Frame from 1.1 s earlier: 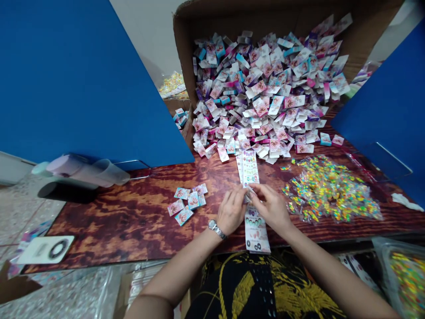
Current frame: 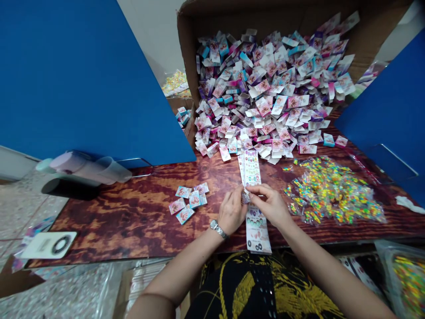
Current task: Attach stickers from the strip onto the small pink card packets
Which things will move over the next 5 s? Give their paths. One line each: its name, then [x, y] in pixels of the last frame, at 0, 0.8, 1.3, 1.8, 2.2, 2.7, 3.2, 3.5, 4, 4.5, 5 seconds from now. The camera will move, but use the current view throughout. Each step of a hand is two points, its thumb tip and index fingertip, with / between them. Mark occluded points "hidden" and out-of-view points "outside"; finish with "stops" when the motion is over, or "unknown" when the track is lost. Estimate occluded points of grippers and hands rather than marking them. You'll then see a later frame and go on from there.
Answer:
pink and purple card packet: [246, 197] [245, 198] [245, 200] [246, 198] [245, 197] [243, 198] [220, 199] [208, 199] stops
white sticker strip: [254, 211] [254, 211] [254, 211] [254, 211] [254, 211] [254, 211] [254, 211] [254, 201] [254, 201] [255, 194] [245, 193]
left hand: [244, 203]/[245, 187] [244, 205]/[245, 187] [245, 206]/[245, 190] [244, 203]/[245, 185] [244, 202]/[243, 184] [242, 204]/[243, 186] [226, 202]/[222, 188] [255, 209]/[264, 220] [246, 194]/[256, 195] [254, 202]/[256, 203] [236, 187]/[248, 188]
right hand: [251, 195]/[246, 189] [251, 194]/[244, 189] [250, 195]/[245, 192] [253, 201]/[245, 193] [253, 202]/[249, 191] [248, 205]/[241, 190] [254, 194]/[250, 179] [260, 192]/[255, 188] [265, 191]/[261, 190] [266, 182]/[263, 180] [263, 208]/[255, 202]

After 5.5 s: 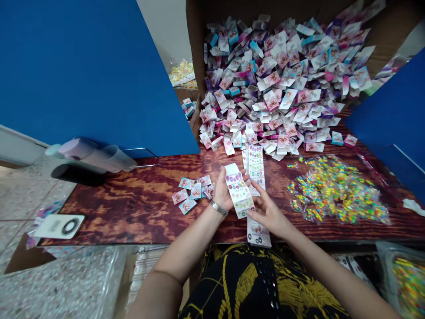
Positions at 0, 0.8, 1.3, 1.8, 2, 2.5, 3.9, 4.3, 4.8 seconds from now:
white sticker strip: [239, 190] [244, 187] [245, 186] [244, 184] [244, 186] [241, 188] [258, 189] [258, 189] [252, 180]
small yellow wrapped trinket: hidden hidden hidden hidden hidden hidden hidden [297, 161] [255, 179]
left hand: [225, 167]/[245, 172] [237, 170]/[238, 174] [237, 171]/[238, 171] [240, 173]/[238, 174] [241, 175]/[240, 175] [237, 173]/[236, 173] [259, 192]/[260, 188] [259, 190]/[258, 187] [255, 181]/[255, 177]
right hand: [249, 209]/[252, 182] [255, 200]/[255, 187] [256, 199]/[257, 187] [257, 205]/[259, 187] [257, 203]/[254, 190] [260, 205]/[248, 201] [264, 188]/[262, 182] [296, 163]/[291, 161] [258, 183]/[256, 181]

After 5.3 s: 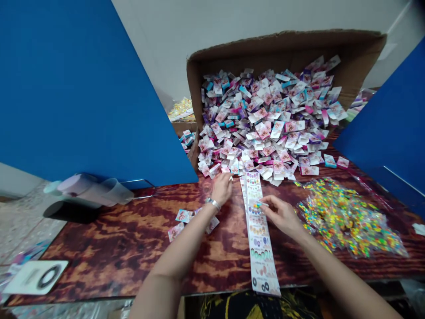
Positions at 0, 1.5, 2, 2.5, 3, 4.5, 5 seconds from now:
pink card packet: [225, 169] [243, 210] [253, 210] [254, 208] [255, 206] [253, 214] [245, 214]
left hand: [235, 182]/[237, 176] [241, 188]/[245, 202] [252, 216]/[256, 200] [249, 212]/[255, 201] [253, 218]/[258, 204] [250, 217]/[251, 198] [245, 221]/[245, 202]
right hand: [261, 207]/[260, 205] [254, 208]/[253, 207] [258, 208]/[256, 206] [258, 208]/[255, 202] [258, 207]/[253, 196] [260, 217]/[252, 205] [254, 221]/[250, 202]

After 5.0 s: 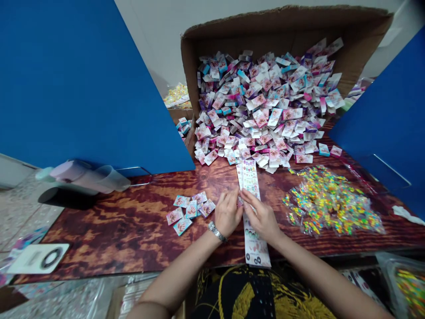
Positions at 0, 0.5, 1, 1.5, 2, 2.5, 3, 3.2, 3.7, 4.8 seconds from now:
pink card packet: [240, 198] [221, 214] [204, 227] stops
white sticker strip: [250, 218] [250, 218] [251, 204] [251, 199] [247, 214] [241, 210] [247, 224] [249, 216] [237, 201] [245, 207]
left hand: [240, 205]/[240, 187] [232, 209]/[228, 206] [248, 198]/[249, 197] [252, 203]/[249, 201] [242, 192]/[245, 191] [233, 196]/[243, 203] [250, 209]/[252, 201] [255, 217]/[256, 210] [244, 194]/[242, 190] [242, 205]/[245, 199]
right hand: [248, 204]/[245, 187] [254, 198]/[249, 192] [261, 201]/[255, 198] [262, 186]/[257, 182] [254, 212]/[245, 208] [255, 232]/[245, 226] [252, 205]/[248, 201] [256, 194]/[255, 194] [250, 230]/[240, 226] [256, 219]/[244, 213]

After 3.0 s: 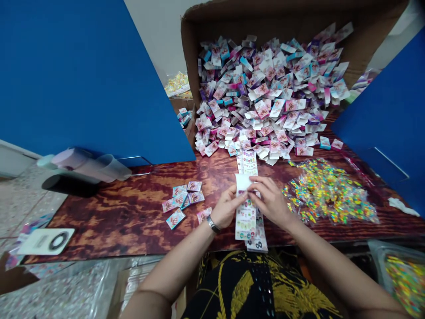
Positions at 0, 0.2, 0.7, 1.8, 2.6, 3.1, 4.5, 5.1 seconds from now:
white sticker strip: [246, 207] [247, 200] [237, 186] [244, 192] [252, 193] [253, 190] [254, 177] [263, 174]
small yellow wrapped trinket: hidden hidden hidden hidden [285, 188] [252, 190] [256, 180] [261, 178]
left hand: [249, 196]/[250, 189] [253, 204]/[254, 197] [243, 181]/[241, 178] [241, 192]/[244, 187] [249, 191]/[248, 191] [252, 190]/[251, 185] [248, 178]/[246, 172] [240, 150]/[233, 146]
right hand: [251, 193]/[247, 189] [255, 182]/[253, 182] [248, 216]/[239, 212] [255, 206]/[243, 201] [285, 188]/[286, 186] [259, 195]/[253, 192] [261, 181]/[259, 178] [266, 180]/[265, 174]

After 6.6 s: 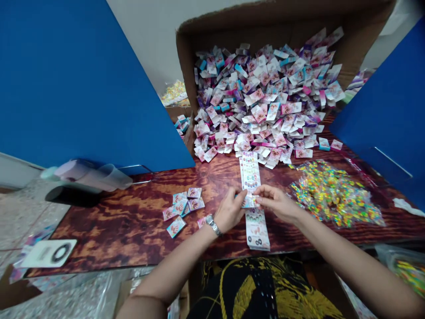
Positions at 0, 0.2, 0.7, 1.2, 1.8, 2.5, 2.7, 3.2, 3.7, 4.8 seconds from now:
pink and blue card packet: [248, 200] [252, 200] [253, 201] [252, 197] [252, 201] [251, 206] [251, 204] [250, 201] hidden [211, 204]
white sticker strip: [254, 214] [254, 214] [254, 214] [254, 214] [254, 214] [254, 214] [254, 214] [254, 214] [254, 214] [249, 205]
left hand: [247, 208]/[250, 191] [244, 204]/[249, 192] [246, 202]/[251, 194] [248, 204]/[252, 198] [254, 208]/[254, 196] [251, 209]/[254, 199] [250, 209]/[253, 198] [246, 206]/[249, 188] [243, 207]/[245, 188] [247, 195]/[250, 193]
right hand: [257, 199]/[256, 196] [256, 200]/[256, 196] [259, 198]/[257, 195] [260, 198]/[253, 191] [256, 199]/[255, 189] [255, 205]/[253, 200] [255, 202]/[252, 198] [255, 201]/[249, 196] [251, 211]/[245, 197] [259, 230]/[251, 230]

